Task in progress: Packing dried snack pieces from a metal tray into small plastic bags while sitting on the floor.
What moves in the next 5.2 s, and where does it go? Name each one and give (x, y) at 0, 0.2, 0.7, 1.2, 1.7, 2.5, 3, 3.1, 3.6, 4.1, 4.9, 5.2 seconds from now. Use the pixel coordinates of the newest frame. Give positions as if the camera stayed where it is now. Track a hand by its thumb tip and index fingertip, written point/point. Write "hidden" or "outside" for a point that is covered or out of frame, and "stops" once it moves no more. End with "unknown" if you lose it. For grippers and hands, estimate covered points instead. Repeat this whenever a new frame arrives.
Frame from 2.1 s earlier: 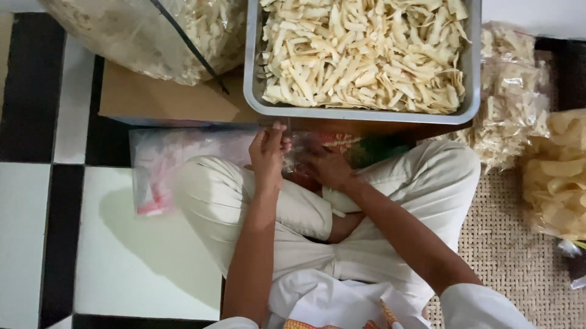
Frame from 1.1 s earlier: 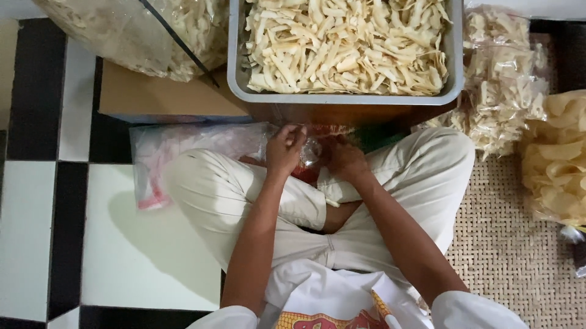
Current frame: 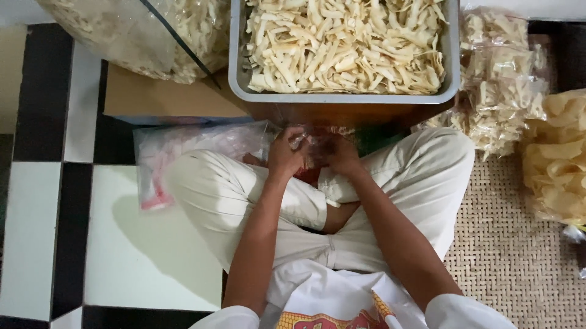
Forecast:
small clear plastic bag: (311, 148) (319, 150) (326, 156) (316, 143) (337, 147) (338, 144) (332, 150) (332, 150) (332, 152) (339, 147) (324, 127) (320, 94)
left hand: (309, 140)/(302, 133) (312, 141)/(307, 133) (320, 141)/(318, 140) (301, 129)/(301, 131) (318, 153)/(338, 133) (332, 149)/(327, 145) (333, 152)/(329, 144) (335, 149)/(334, 140) (324, 139)/(328, 149) (351, 169)/(338, 125) (353, 130)/(345, 118) (351, 96)/(340, 80)
right hand: (318, 156)/(321, 144) (328, 150)/(328, 147) (342, 140)/(341, 141) (330, 154)/(335, 142) (359, 138)/(353, 138) (357, 146)/(359, 139) (342, 153)/(345, 151) (348, 149)/(348, 148) (344, 156)/(342, 155) (354, 156)/(348, 150) (372, 91)/(369, 83) (360, 72)/(365, 56)

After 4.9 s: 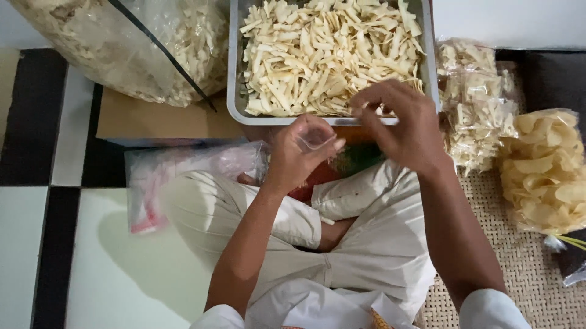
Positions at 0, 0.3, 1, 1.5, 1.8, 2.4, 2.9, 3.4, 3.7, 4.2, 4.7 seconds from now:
small clear plastic bag: (314, 143) (309, 114) (312, 92) (320, 96) (321, 97) (322, 99) (320, 95) (311, 91) (312, 92) (321, 101) (320, 103)
pale dried snack piece: hidden hidden (352, 75) (363, 53) (358, 54) (328, 78) hidden hidden hidden hidden hidden
long pale dried snack strip: hidden hidden hidden hidden hidden hidden hidden hidden (344, 70) (335, 87) hidden
left hand: (341, 146)/(333, 135) (337, 115)/(327, 101) (339, 99)/(329, 82) (344, 103)/(335, 87) (345, 101)/(334, 88) (344, 101)/(328, 79) (350, 99)/(334, 84) (342, 91)/(327, 83) (339, 94)/(326, 81) (344, 106)/(329, 87) (340, 109)/(333, 86)
right hand: (357, 110)/(354, 104) (345, 94)/(349, 80) (361, 78)/(362, 58) (373, 50)/(392, 11) (366, 50)/(375, 35) (339, 77)/(340, 69) (351, 70)/(339, 57) (345, 87)/(341, 71) (359, 71)/(355, 67) (366, 81)/(356, 75) (334, 91)/(327, 81)

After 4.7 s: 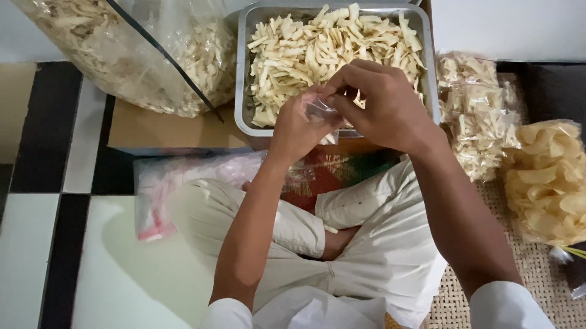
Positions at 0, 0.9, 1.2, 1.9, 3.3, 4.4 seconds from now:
pale dried snack piece: hidden hidden (360, 81) (357, 82) (327, 101) hidden
left hand: (342, 120)/(335, 98) (344, 108)/(332, 100) (343, 110)/(332, 99) (343, 112)/(333, 100) stops
right hand: (336, 103)/(329, 93) (357, 95)/(364, 90) (366, 88)/(369, 73) (365, 85)/(366, 80) (342, 103)/(331, 94) (363, 74)/(370, 70)

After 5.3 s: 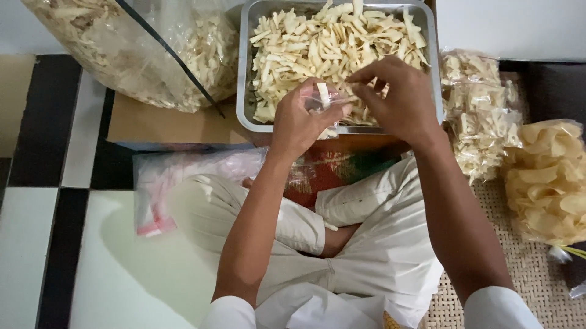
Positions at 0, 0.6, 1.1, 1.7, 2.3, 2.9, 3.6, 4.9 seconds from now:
pale dried snack piece: hidden (351, 73) (329, 101) hidden hidden hidden hidden hidden
right hand: (360, 87)/(357, 82) (354, 83)/(353, 65) (343, 98)/(332, 89) (337, 102)/(322, 87) (328, 106)/(309, 85) (342, 111)/(326, 85) (344, 86)/(334, 59) (373, 67)/(379, 38)

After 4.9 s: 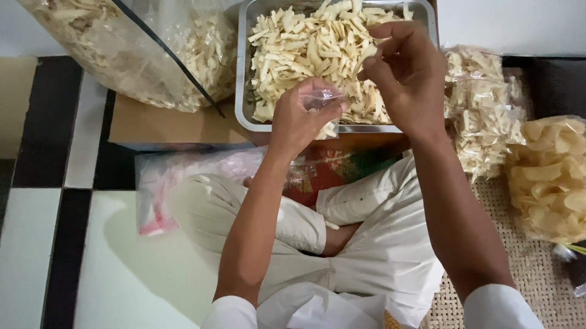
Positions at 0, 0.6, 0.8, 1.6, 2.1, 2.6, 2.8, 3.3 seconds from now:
pale dried snack piece: (369, 56) (322, 91) (315, 93) (321, 96) (319, 97) (321, 99) hidden hidden
pale dried snack piece: hidden hidden hidden hidden hidden (342, 74) (327, 95) hidden
left hand: (348, 109)/(339, 98) (340, 112)/(331, 91) (336, 112)/(329, 87) (342, 103)/(332, 94) (343, 102)/(330, 95) (346, 106)/(333, 93) (345, 112)/(330, 93) (335, 113)/(330, 93)
right hand: (370, 65)/(374, 35) (329, 94)/(325, 78) (327, 92)/(315, 71) (354, 77)/(354, 67) (353, 87)/(354, 85) (355, 71)/(355, 67) (340, 85)/(334, 78) (327, 97)/(319, 87)

